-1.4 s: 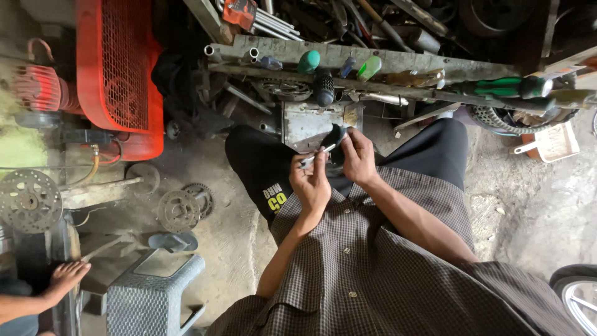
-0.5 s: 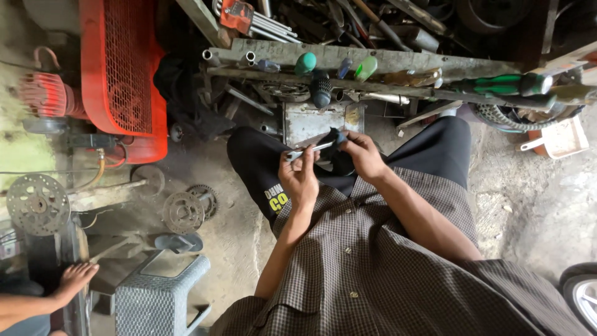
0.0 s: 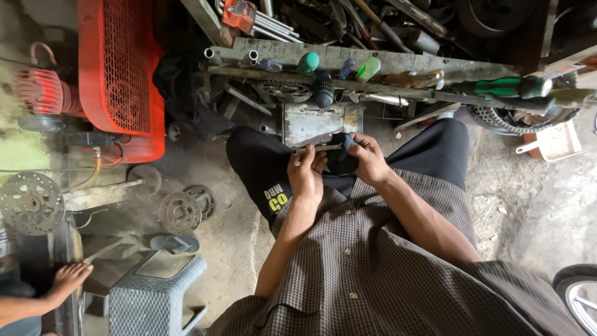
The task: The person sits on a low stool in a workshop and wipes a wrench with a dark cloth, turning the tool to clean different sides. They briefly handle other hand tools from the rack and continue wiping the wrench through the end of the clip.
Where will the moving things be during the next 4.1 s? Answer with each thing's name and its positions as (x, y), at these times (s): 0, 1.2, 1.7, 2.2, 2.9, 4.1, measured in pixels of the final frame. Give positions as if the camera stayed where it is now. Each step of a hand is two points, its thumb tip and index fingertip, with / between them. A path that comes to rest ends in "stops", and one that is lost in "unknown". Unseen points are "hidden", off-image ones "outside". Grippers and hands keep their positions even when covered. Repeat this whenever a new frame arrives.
silver combination wrench: (318, 148) (306, 146) (302, 144) (296, 143) (329, 157) (338, 150)
dark blue cloth: (341, 154) (329, 150) (321, 153) (322, 158) (322, 153) (345, 144)
left hand: (310, 146)/(310, 147) (303, 143)/(304, 147) (301, 139)/(304, 138) (298, 143)/(297, 134) (333, 171)/(327, 167) (332, 169)/(334, 172)
right hand: (349, 145)/(341, 144) (330, 155)/(332, 141) (324, 162)/(323, 151) (322, 168)/(323, 158) (334, 145)/(326, 144) (351, 127)/(348, 125)

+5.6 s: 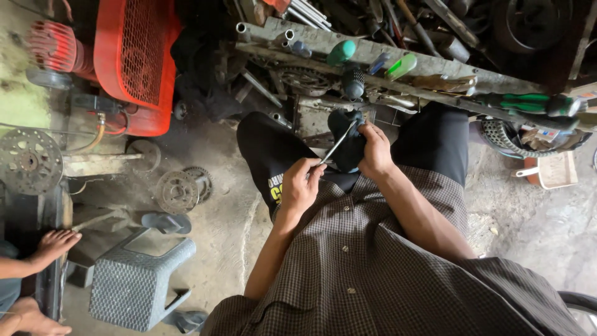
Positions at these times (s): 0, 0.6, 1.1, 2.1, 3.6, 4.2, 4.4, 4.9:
silver combination wrench: (336, 146) (335, 146) (339, 147) (329, 150) (314, 148) (313, 147) (315, 147) (302, 143)
dark blue cloth: (346, 139) (355, 136) (364, 136) (356, 147) (339, 157) (333, 155) (344, 154) (341, 149)
left hand: (324, 165)/(319, 163) (319, 161)/(314, 157) (328, 162)/(323, 159) (317, 157)/(315, 152) (305, 144)/(307, 143) (317, 148)/(316, 140) (317, 148)/(316, 140) (299, 141)/(301, 140)
right hand: (359, 126)/(355, 126) (359, 133)/(357, 125) (361, 132)/(368, 114) (358, 138)/(356, 127) (339, 155)/(336, 148) (336, 155)/(331, 147) (345, 151)/(341, 143) (348, 143)/(343, 131)

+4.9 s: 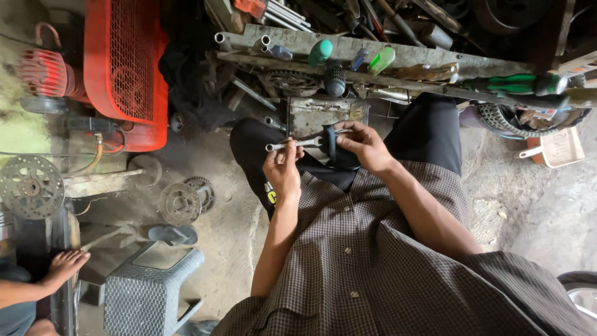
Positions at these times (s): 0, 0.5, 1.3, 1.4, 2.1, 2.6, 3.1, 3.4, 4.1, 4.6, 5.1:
silver combination wrench: (295, 145) (296, 145) (300, 148) (301, 148) (303, 150) (303, 153) (299, 153) (307, 147) (309, 144) (315, 143) (334, 143)
dark blue cloth: (334, 147) (330, 147) (333, 155) (331, 155) (330, 160) (333, 171) (344, 154) (334, 156) (334, 152) (338, 149) (352, 151)
left hand: (291, 143)/(293, 141) (294, 143)/(296, 144) (301, 150)/(298, 143) (301, 150)/(299, 143) (303, 150)/(302, 143) (302, 153)/(303, 149) (296, 151)/(297, 145) (307, 148)/(307, 142) (309, 145)/(308, 140) (315, 144)/(314, 140) (335, 144)/(334, 137)
right hand: (340, 139)/(335, 128) (325, 151)/(328, 136) (333, 145)/(331, 143) (333, 147)/(330, 144) (331, 153)/(323, 152) (332, 158)/(326, 164) (348, 137)/(339, 142) (337, 147)/(328, 142) (338, 141)/(331, 148) (341, 150)/(334, 146) (353, 137)/(347, 142)

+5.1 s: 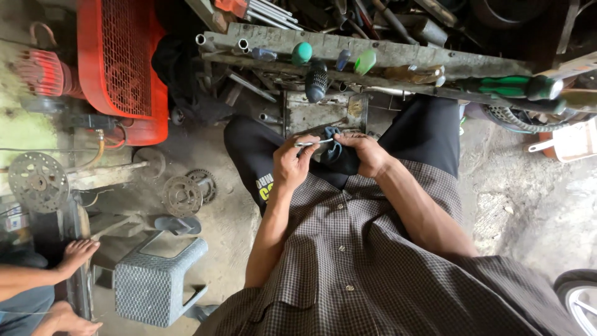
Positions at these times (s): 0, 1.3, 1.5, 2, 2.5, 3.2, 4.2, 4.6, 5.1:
silver combination wrench: (315, 143) (356, 113) (357, 110) (355, 112) (351, 115) (349, 126) (342, 132) (341, 136) (338, 145)
dark blue cloth: (337, 149) (355, 139) (350, 136) (347, 134) (338, 135) (350, 128) (349, 128) (341, 131) (344, 129)
left hand: (316, 143)/(315, 137) (347, 136)/(338, 131) (343, 142)/(336, 140) (344, 139)/(336, 139) (336, 138)/(328, 140) (340, 145)/(338, 148) (332, 151)/(331, 161) (334, 156)/(329, 160) (336, 143)/(340, 137)
right hand: (338, 135)/(332, 141) (353, 131)/(350, 134) (352, 130)/(347, 132) (348, 129)/(343, 129) (342, 132)/(339, 129) (357, 116)/(352, 118) (359, 113)/(356, 111) (357, 116)/(355, 112) (356, 118)/(350, 116)

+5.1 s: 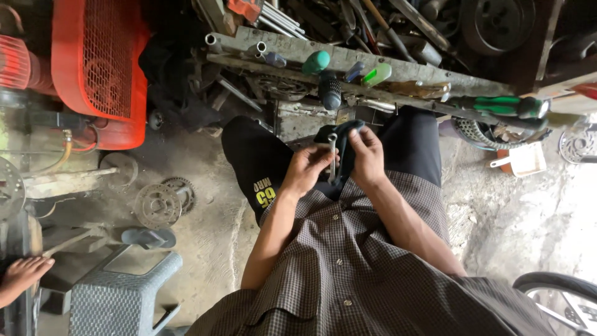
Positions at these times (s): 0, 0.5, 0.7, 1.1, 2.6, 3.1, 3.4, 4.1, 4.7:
silver combination wrench: (333, 158) (323, 149) (319, 154) (321, 151) (315, 153) (312, 141) (310, 141) (297, 138) (337, 154)
dark blue cloth: (340, 143) (326, 155) (320, 160) (335, 155) (328, 176) (326, 163) (326, 164) (333, 163) (341, 158)
left hand: (332, 155)/(336, 150) (322, 145)/(321, 142) (317, 139)/(315, 129) (322, 144)/(322, 137) (304, 140)/(305, 133) (316, 144)/(321, 139) (310, 142)/(316, 139) (298, 137)/(307, 137) (337, 166)/(330, 172)
right hand: (352, 133)/(346, 131) (329, 151)/(321, 149) (326, 154)/(321, 152) (343, 146)/(335, 139) (331, 173)/(321, 170) (329, 162)/(326, 152) (331, 163)/(328, 147) (344, 155)/(342, 144) (350, 142)/(343, 142)

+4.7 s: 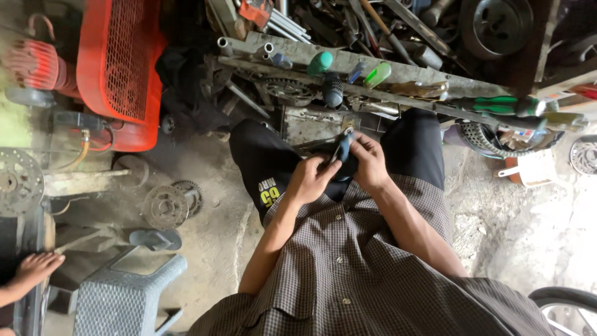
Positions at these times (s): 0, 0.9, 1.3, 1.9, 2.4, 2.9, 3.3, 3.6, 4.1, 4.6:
silver combination wrench: (338, 152) (325, 155) (326, 153) (334, 148) (332, 155) (327, 159) (332, 155) stops
dark blue cloth: (342, 156) (341, 145) (343, 148) (352, 139) (338, 144) (336, 138) (340, 142) (332, 140) (347, 142) (333, 144)
left hand: (338, 164)/(332, 170) (317, 171)/(315, 170) (316, 166)/(314, 165) (325, 162)/(327, 169) (328, 160)/(323, 162) (322, 164)/(318, 164) (325, 166)/(326, 172) (324, 169)/(328, 183) (316, 168)/(323, 182) (321, 165)/(324, 184)
right hand: (350, 140)/(343, 140) (344, 128)/(340, 133) (347, 132)/(343, 136) (373, 125)/(359, 117) (349, 132)/(338, 128) (347, 139)/(344, 141) (352, 136)/(349, 140) (354, 135)/(346, 133) (362, 130)/(349, 128) (346, 142)/(337, 145)

